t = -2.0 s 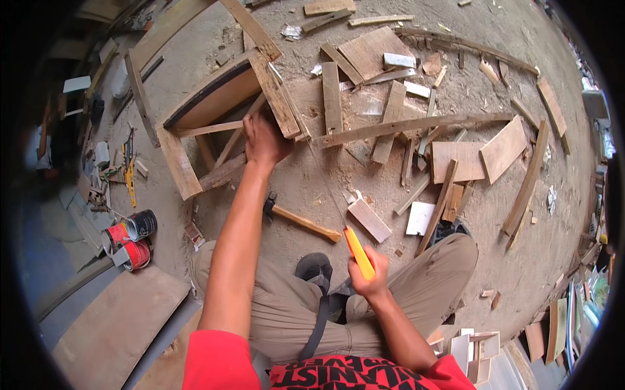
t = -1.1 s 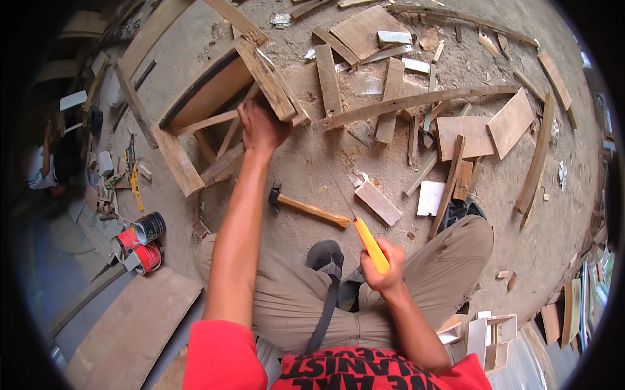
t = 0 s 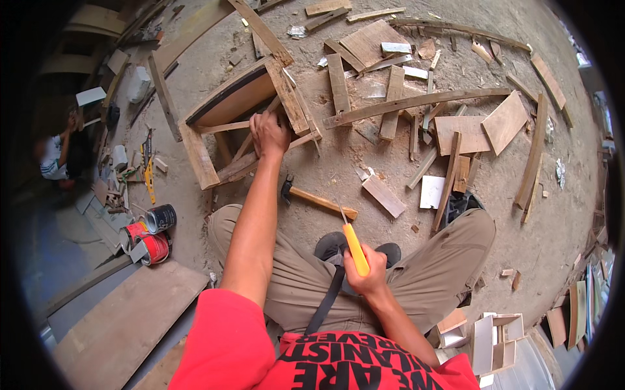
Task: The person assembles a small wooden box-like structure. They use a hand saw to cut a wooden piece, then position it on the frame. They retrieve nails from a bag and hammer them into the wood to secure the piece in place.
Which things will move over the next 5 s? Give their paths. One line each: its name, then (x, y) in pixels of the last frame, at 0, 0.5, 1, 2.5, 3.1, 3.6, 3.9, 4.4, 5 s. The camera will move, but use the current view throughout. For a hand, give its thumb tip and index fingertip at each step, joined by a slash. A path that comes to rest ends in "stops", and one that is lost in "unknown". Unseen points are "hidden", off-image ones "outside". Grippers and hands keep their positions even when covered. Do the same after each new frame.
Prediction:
hand saw with orange-yellow handle: (335, 195) (330, 170) (335, 184) (332, 185) (337, 188) (325, 154) (330, 172) (381, 190) (333, 198)
left hand: (281, 117)/(278, 118) (282, 119)/(279, 121) (281, 117)/(279, 119) (278, 116)/(274, 121) (282, 118)/(278, 120) (285, 112)/(284, 114) (277, 105)/(274, 107) (283, 118)/(276, 121) (288, 129)/(280, 123)
right hand: (346, 251)/(352, 257) (340, 221)/(342, 221) (347, 239)/(351, 241) (344, 241)/(347, 241) (350, 245)/(353, 248) (335, 202)/(342, 205) (334, 231)/(339, 232) (377, 254)/(386, 252) (327, 262)/(340, 267)

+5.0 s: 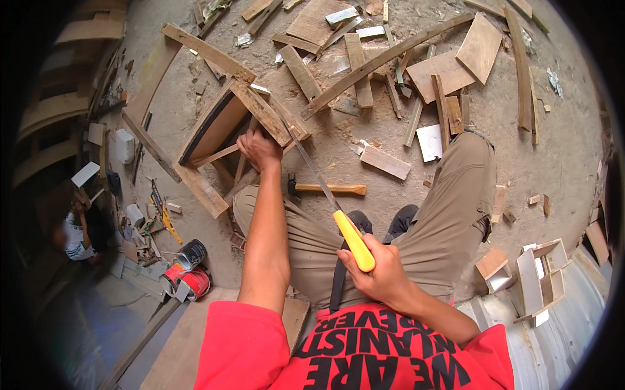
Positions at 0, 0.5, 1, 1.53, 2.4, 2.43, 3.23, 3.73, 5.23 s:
hand saw with orange-yellow handle: (325, 188) (311, 163) (323, 177) (318, 177) (319, 181) (329, 193) (321, 180) (293, 135) (293, 133)
right hand: (338, 250)/(353, 251) (324, 210)/(335, 214) (343, 234)/(355, 238) (336, 225)/(345, 232) (337, 231)/(345, 234) (339, 231)/(347, 234) (331, 219)/(335, 208) (308, 185)/(321, 188) (316, 187)/(327, 192)

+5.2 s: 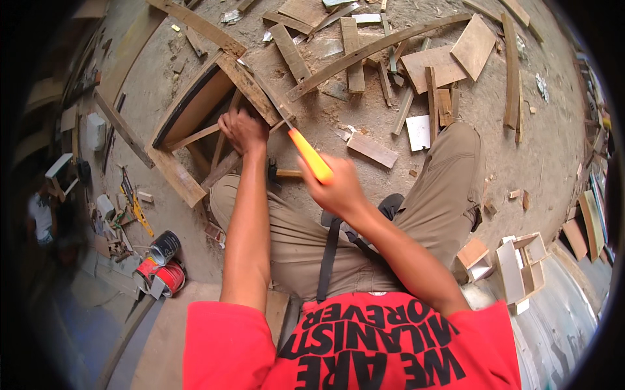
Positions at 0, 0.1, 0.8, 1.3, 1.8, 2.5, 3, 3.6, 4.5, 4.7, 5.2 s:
hand saw with orange-yellow handle: (282, 115) (287, 121) (295, 126) (282, 120) (300, 151) (278, 116) (312, 163) (298, 140) (283, 118) (323, 177) (289, 132)
right hand: (307, 174)/(318, 179) (303, 173)/(316, 180) (319, 188)/(329, 195) (305, 171)/(314, 176) (318, 198)/(331, 204) (309, 169)/(320, 176) (335, 212)/(341, 214) (325, 203)/(332, 205) (303, 175)/(315, 181) (330, 223)/(337, 221) (301, 182)/(310, 189)

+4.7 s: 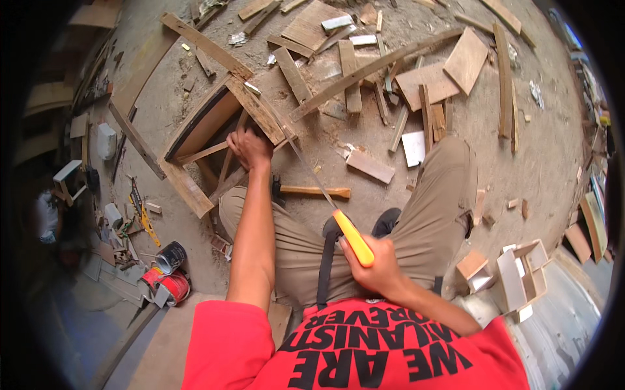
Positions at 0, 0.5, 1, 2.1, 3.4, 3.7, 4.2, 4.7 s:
hand saw with orange-yellow handle: (323, 189) (293, 148) (298, 131) (329, 180) (334, 186) (347, 203) (323, 173) (309, 145)
left hand: (260, 128)/(252, 126) (267, 127)/(260, 129) (266, 131)/(262, 133) stops
right hand: (329, 232)/(335, 230) (303, 193)/(312, 200) (314, 177)/(330, 185) (344, 236)/(355, 234) (354, 237)/(364, 236) (360, 244)/(368, 240) (347, 225)/(357, 225) (329, 203)/(339, 203)

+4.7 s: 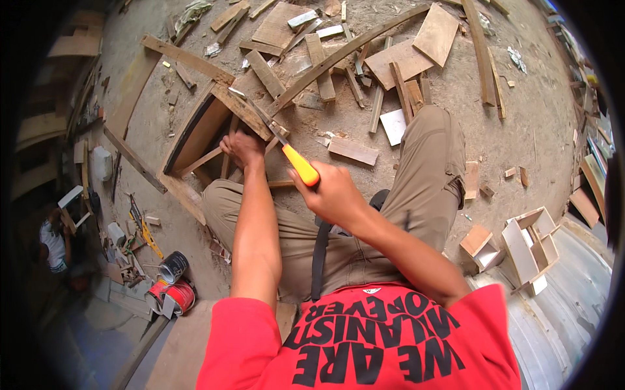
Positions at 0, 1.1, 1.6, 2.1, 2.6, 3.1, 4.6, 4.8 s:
hand saw with orange-yellow handle: (274, 132) (284, 134) (273, 135) (291, 157) (309, 172) (284, 141) (278, 128) (281, 132)
right hand: (302, 184)/(312, 183) (313, 189)/(323, 188) (302, 184)/(305, 160) (315, 202)/(313, 184) (332, 215)/(336, 209) (308, 194)/(313, 186) (304, 171)/(317, 172) (307, 176)/(322, 180)

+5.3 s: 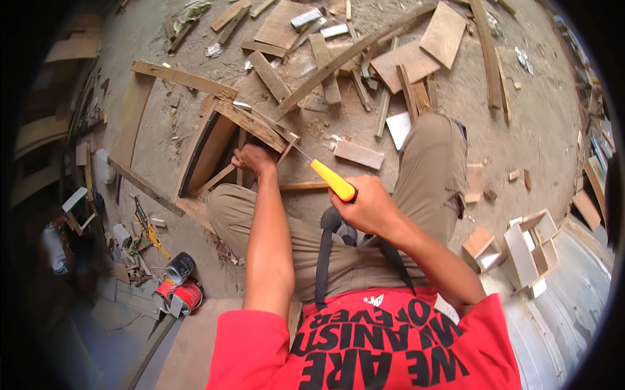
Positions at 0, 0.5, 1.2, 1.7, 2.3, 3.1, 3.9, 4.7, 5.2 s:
hand saw with orange-yellow handle: (299, 149) (318, 169) (308, 147) (341, 66) (349, 77) stops
small wooden box-like frame: (220, 151) (217, 149) (222, 144) (218, 141) (219, 150) (183, 165) (184, 174) (192, 175) (192, 175)
left hand: (258, 145)/(258, 150) (265, 143)/(258, 149) (263, 138)/(256, 146) (246, 109)/(231, 124) (242, 118)/(238, 119) (158, 203)/(164, 180) (166, 203)/(152, 193) (199, 202)/(181, 193) (288, 195)/(291, 189)
right hand: (332, 194)/(341, 193) (351, 224)/(350, 206) (339, 199)/(343, 189) (388, 118)/(391, 111) (346, 134)/(347, 115) (208, 128)/(213, 131) (212, 141)/(246, 135) (258, 99)/(278, 98) (332, 122)/(339, 113)

